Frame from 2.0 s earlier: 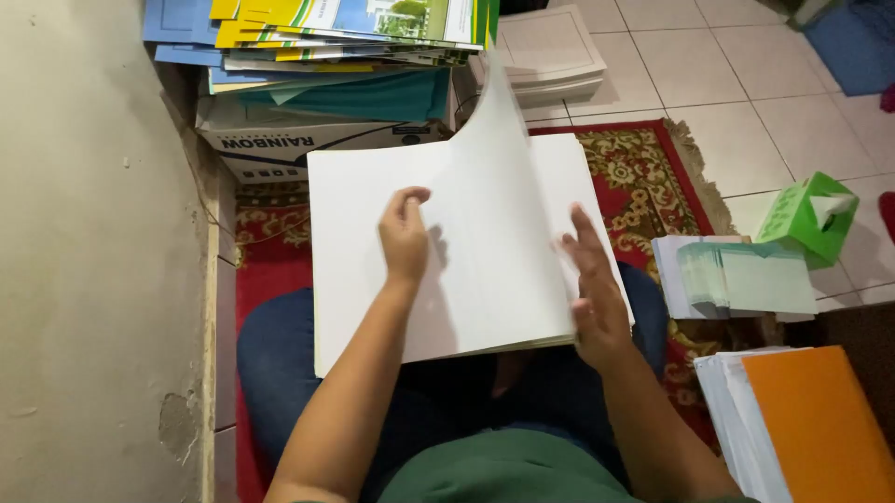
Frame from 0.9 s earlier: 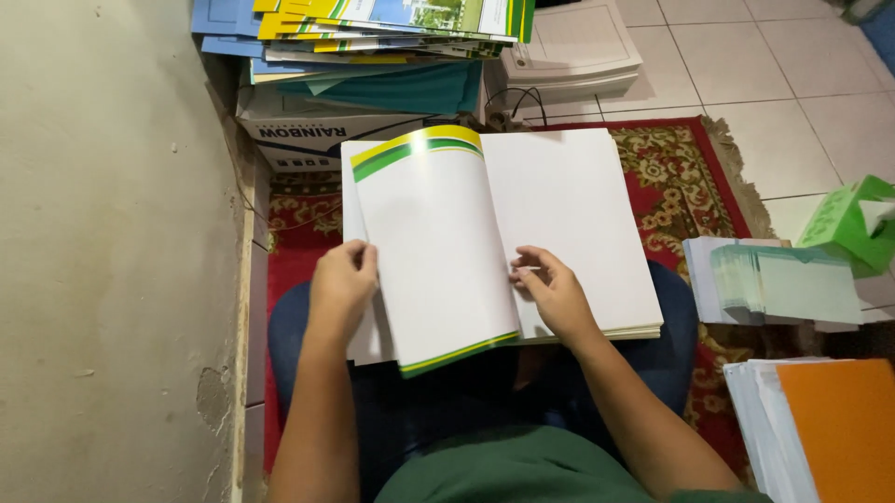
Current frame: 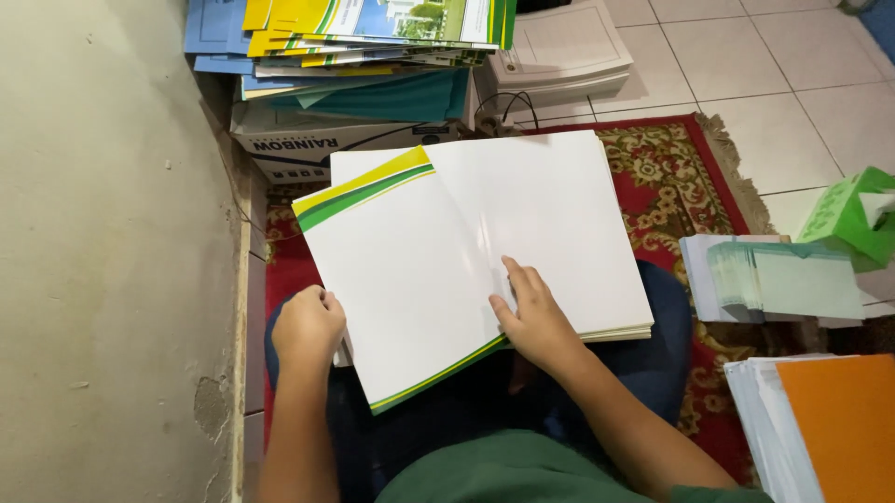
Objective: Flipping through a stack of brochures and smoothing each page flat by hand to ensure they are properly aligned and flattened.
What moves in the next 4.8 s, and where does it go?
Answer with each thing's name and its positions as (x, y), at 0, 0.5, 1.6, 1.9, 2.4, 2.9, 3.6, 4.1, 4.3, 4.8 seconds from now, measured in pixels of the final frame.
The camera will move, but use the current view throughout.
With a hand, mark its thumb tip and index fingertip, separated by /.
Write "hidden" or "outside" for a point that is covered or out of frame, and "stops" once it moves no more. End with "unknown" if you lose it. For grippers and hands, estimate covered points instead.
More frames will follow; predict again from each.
white folder with yellow and green printed cover: (406, 272) (426, 269) (432, 265) (432, 268) (432, 266) (428, 263) (428, 261) (419, 265) (430, 264) (430, 263)
left hand: (327, 302)/(328, 309) (392, 216)/(379, 193) (443, 181)/(433, 148) (446, 184)/(434, 150) (444, 182)/(432, 151) (443, 177)/(431, 145) (445, 161)/(428, 147) stops
right hand: (496, 297)/(507, 260) (515, 275)/(524, 236) (476, 240)/(473, 201) (461, 196)/(449, 161) (469, 216)/(458, 178) (492, 254)/(482, 215) (460, 217)/(453, 177) (502, 291)/(498, 246) (470, 235)/(464, 193) (436, 200)/(424, 156)

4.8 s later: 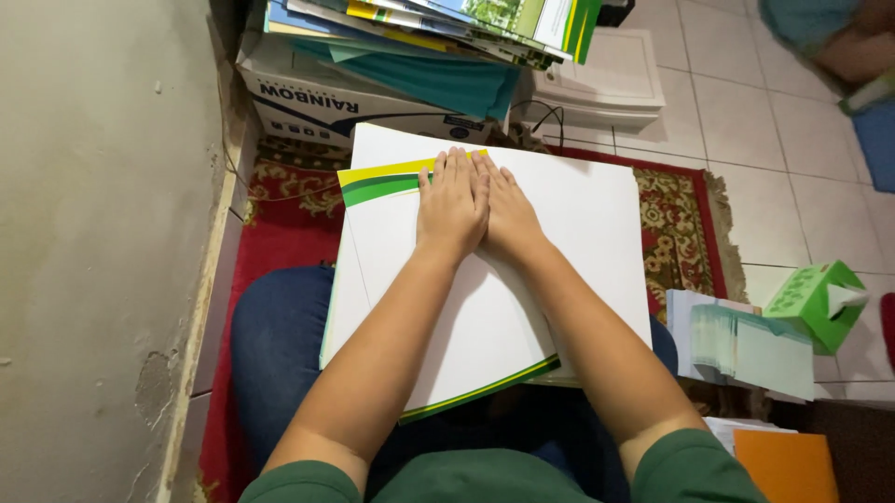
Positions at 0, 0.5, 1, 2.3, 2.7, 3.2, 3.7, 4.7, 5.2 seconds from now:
white folder with yellow and green printed cover: (439, 279) (440, 282) (441, 283) (436, 283) (440, 281) (439, 284) (463, 268) (457, 8) (457, 8)
left hand: (490, 179)/(466, 155) (489, 184)/(465, 157) (482, 185)/(465, 156) (479, 182)/(462, 154) (470, 194)/(466, 160) (472, 200)/(470, 170) (516, 193)/(537, 159) (457, 148)/(451, 155) (558, 287)/(576, 244)
right hand: (462, 214)/(461, 162) (484, 246)/(483, 203) (468, 178)/(462, 136) (460, 193)/(459, 152) (495, 266)/(499, 221) (518, 340)/(528, 304) (561, 311)/(552, 307) (473, 113)/(479, 52) (698, 254)/(633, 210)

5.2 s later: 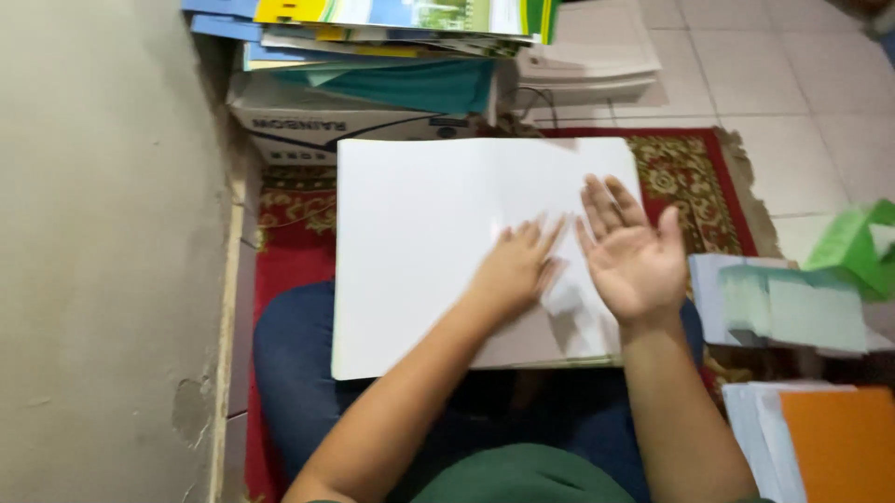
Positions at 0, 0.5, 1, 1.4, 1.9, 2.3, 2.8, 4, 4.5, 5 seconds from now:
white folder with yellow and green printed cover: (482, 254) (501, 258) (495, 258) (511, 259) (480, 255) (429, 249) (438, 274) stops
left hand: (556, 263)/(566, 218) (488, 168)/(482, 142) (513, 213)/(516, 171) (503, 214)/(511, 217) (418, 194)/(451, 211) (338, 201)/(372, 206) (376, 270)/(371, 265) (470, 211)/(467, 172) (467, 199)/(458, 161) (467, 199)/(460, 164)
right hand: (682, 207)/(613, 175) (628, 303)/(647, 275) (624, 298)/(656, 278) (658, 308)/(681, 272) (679, 344)/(656, 268) (533, 314)/(528, 285) (529, 294)/(526, 259) (493, 247)/(488, 204) (486, 242)/(482, 199) (481, 218)/(479, 175)

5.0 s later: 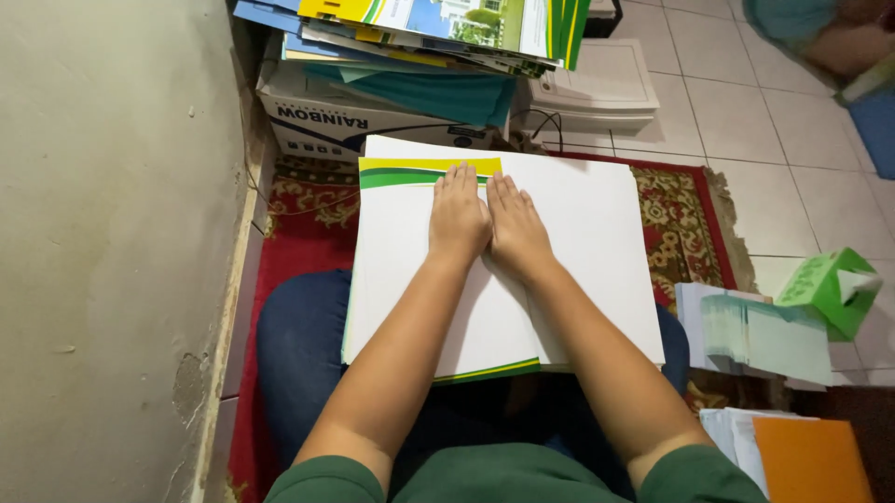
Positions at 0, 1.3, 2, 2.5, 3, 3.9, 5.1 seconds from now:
left hand: (474, 203)/(471, 169) (482, 186)/(471, 164) (478, 185)/(470, 163) (476, 180)/(468, 159) (479, 186)/(469, 165) (477, 179)/(468, 162) (485, 191)/(480, 173)
right hand: (486, 222)/(488, 181) (485, 230)/(486, 184) (482, 273)/(491, 231) (472, 220)/(482, 178) (480, 254)/(496, 216) (483, 282)/(486, 239) (481, 324)/(484, 279)

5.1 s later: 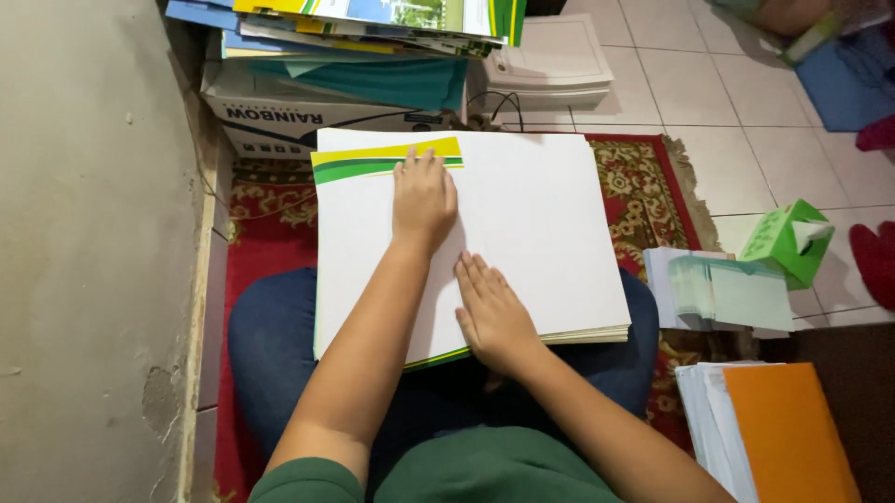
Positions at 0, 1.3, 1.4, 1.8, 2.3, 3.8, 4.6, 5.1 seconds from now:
white folder with yellow and green printed cover: (403, 251) (415, 260) (416, 257) (491, 172) outside outside stops
white folder with yellow and green printed cover: (538, 235) (538, 235) (538, 235) (538, 235) (538, 235) (458, 242) (466, 237) (465, 237)
left hand: (449, 177)/(443, 160) (458, 205)/(442, 174) (456, 203)/(441, 173) (400, 154)/(391, 129) (398, 149)/(414, 159) (488, 228)/(478, 195) stops
right hand: (457, 308)/(457, 264) (500, 309)/(518, 269) (504, 293)/(520, 257) (562, 254)/(565, 236) outside (580, 274)/(598, 255) (597, 258)/(615, 236) (563, 273)/(594, 241)

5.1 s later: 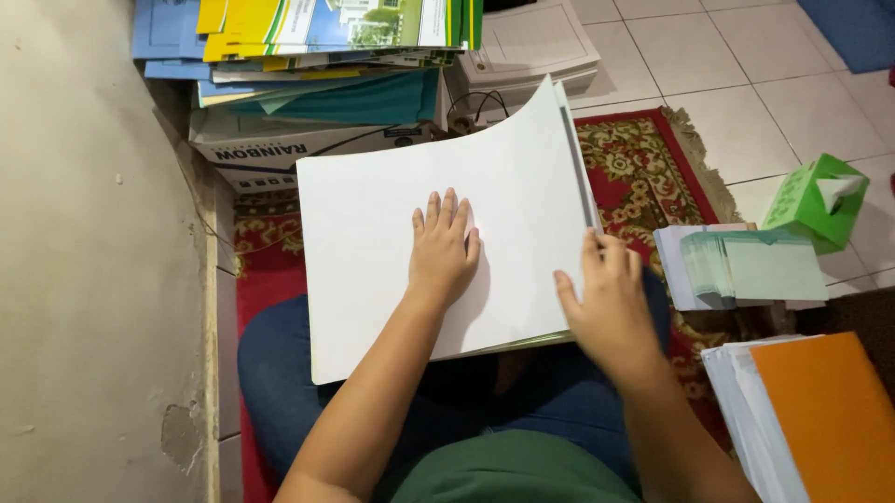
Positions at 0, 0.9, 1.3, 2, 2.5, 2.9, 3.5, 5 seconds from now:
white folder with yellow and green printed cover: (454, 249) (462, 246) (461, 247) (413, 264) (406, 258) stops
left hand: (475, 232)/(465, 203) (472, 232)/(459, 205) (463, 244)/(462, 210) (321, 229)/(301, 197) (472, 224)/(471, 190) (486, 218)/(473, 180) (480, 209)/(466, 180) (476, 206)/(458, 177)
right hand: (557, 274)/(587, 235) (632, 262)/(626, 225) (617, 232)/(587, 203) (489, 273)/(489, 245) (476, 271)/(475, 233) (476, 267)/(476, 232) (470, 248)/(469, 207) (455, 220)/(454, 175)

